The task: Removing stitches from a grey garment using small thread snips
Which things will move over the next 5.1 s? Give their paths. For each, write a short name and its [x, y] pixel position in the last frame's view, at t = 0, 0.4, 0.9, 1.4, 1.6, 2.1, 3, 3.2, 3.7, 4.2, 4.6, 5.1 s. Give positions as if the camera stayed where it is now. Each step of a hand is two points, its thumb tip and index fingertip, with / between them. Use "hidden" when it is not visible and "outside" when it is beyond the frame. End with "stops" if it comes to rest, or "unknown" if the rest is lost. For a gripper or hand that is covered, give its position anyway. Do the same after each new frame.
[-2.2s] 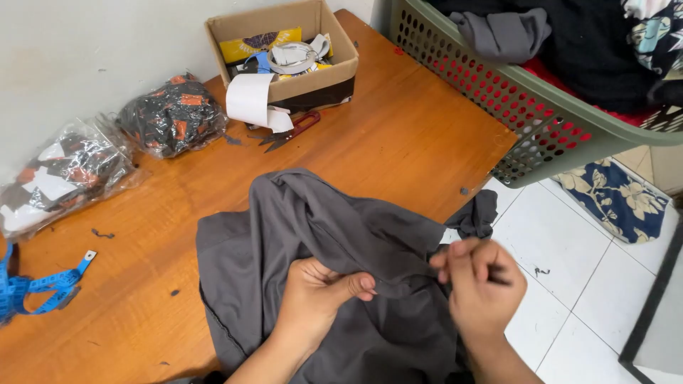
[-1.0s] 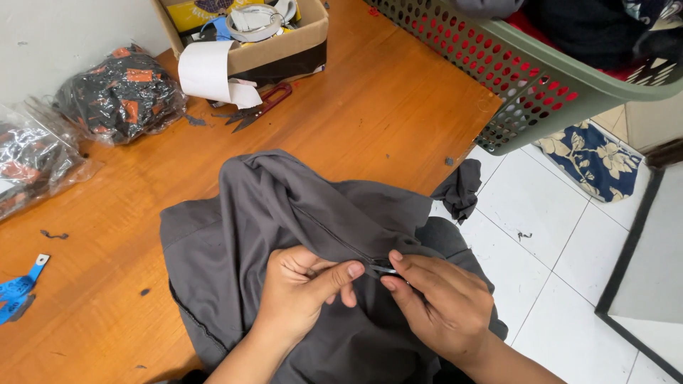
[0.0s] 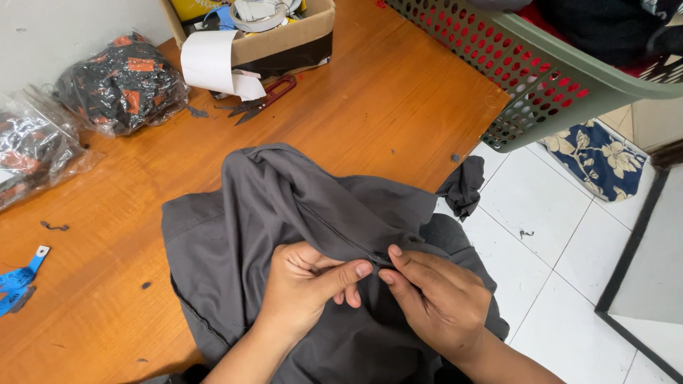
small black thread snips: [385, 265] [382, 263] [382, 262] [381, 261] [381, 260] [379, 260] [378, 260] [377, 259] [378, 260] [375, 259] [380, 259] [423, 266]
left hand: [367, 264]/[363, 280] [369, 264]/[367, 276] [369, 265]/[364, 278] [368, 264]/[363, 275] [370, 266]/[362, 281] [369, 267]/[363, 281] [370, 269]/[368, 275] [371, 270]/[368, 277] [369, 266]/[367, 276] [365, 266]/[366, 276] [369, 265]/[349, 297] [366, 263]/[327, 290]
right hand: [384, 271]/[396, 258] [382, 270]/[392, 259] [382, 270]/[391, 253] [382, 269]/[389, 257] [381, 269]/[389, 253] [382, 268]/[387, 254] [383, 271]/[389, 258] [379, 272]/[386, 253] [381, 271]/[386, 257] [378, 271]/[384, 255] [388, 269]/[390, 259] [402, 280]/[439, 261]

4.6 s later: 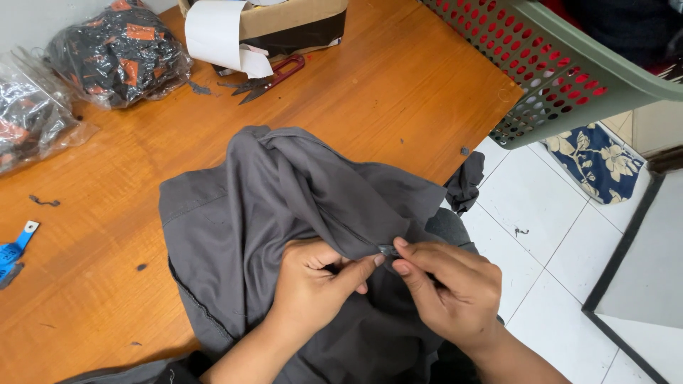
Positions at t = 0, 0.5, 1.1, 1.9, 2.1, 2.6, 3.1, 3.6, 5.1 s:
small black thread snips: [391, 252] [437, 260] [410, 228] [451, 228] [443, 243] [386, 245] [383, 241] stops
left hand: [379, 257]/[356, 289] [376, 255]/[334, 281] [366, 240]/[352, 271] [361, 238]/[317, 261] [362, 238]/[320, 261] [365, 242]/[308, 262] [367, 246]/[313, 265] [368, 247]/[310, 265] [370, 253]/[311, 267]
right hand: [398, 262]/[401, 252] [414, 274]/[453, 256] [379, 220]/[424, 237] [434, 206]/[450, 229] [451, 253]/[443, 224] [382, 257]/[400, 253] [383, 250]/[394, 246] stops

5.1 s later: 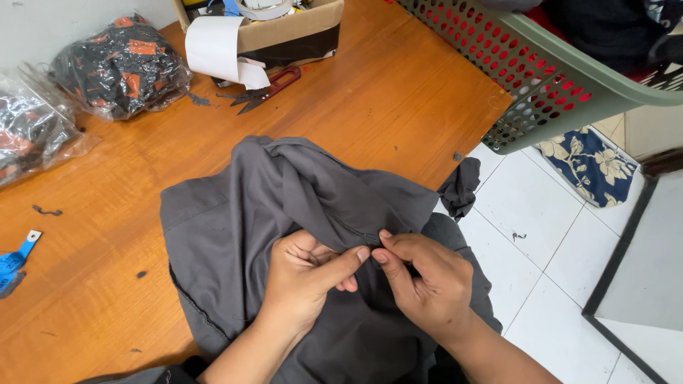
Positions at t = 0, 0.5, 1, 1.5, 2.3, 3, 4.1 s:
small black thread snips: [377, 243] [377, 242] [376, 241] [375, 243] [374, 242] [375, 240] [391, 254]
left hand: [365, 255]/[308, 270] [366, 256]/[346, 268] [365, 255]/[347, 269] [368, 256]/[333, 282] [367, 255]/[330, 282] [357, 244]/[347, 276] [358, 245]/[360, 267]

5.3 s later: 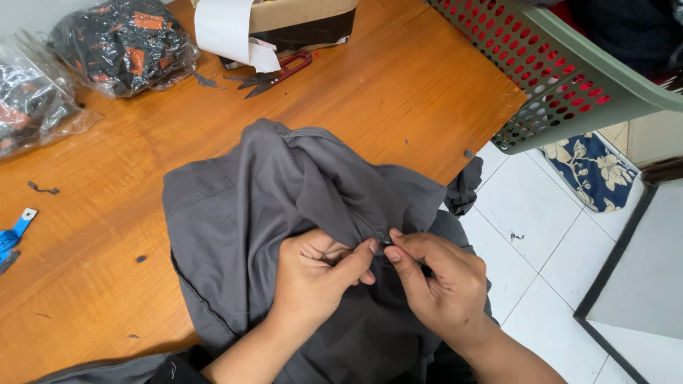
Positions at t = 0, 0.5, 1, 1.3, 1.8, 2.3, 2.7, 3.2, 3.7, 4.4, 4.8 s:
left hand: [375, 244]/[346, 275] [375, 246]/[359, 272] [375, 243]/[353, 275] [369, 237]/[365, 271] [370, 241]/[375, 262] [367, 234]/[363, 278] [369, 239]/[370, 273] stops

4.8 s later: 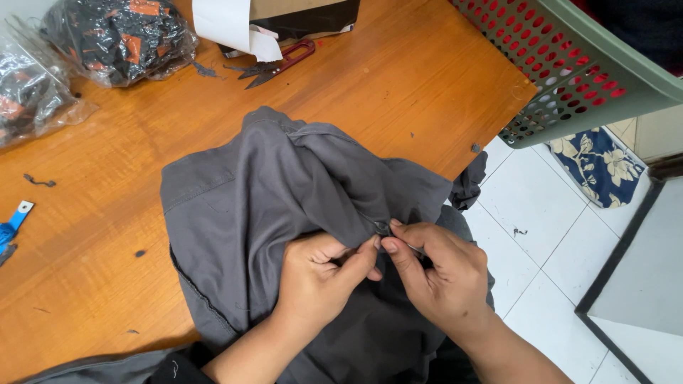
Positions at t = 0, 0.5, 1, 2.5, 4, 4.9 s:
small black thread snips: [407, 244] [412, 249] [413, 248] [422, 258] [414, 253] [409, 250]

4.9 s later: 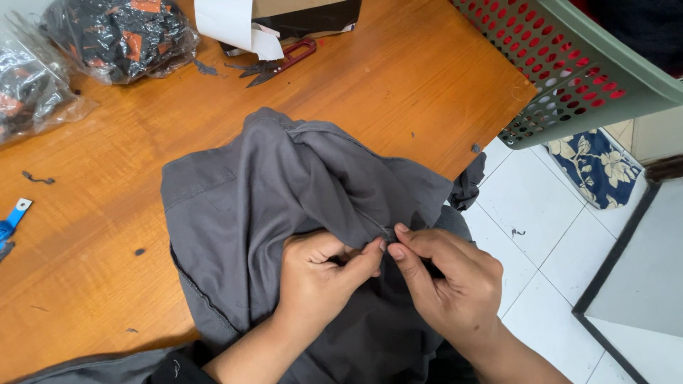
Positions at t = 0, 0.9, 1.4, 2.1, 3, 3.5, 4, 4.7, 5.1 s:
left hand: [382, 242]/[373, 272] [380, 241]/[368, 269] [377, 241]/[345, 274] [386, 245]/[352, 275] [381, 245]/[385, 266] [379, 241]/[385, 267] [380, 243]/[385, 267] [380, 249]/[386, 261] [380, 252]/[382, 259]

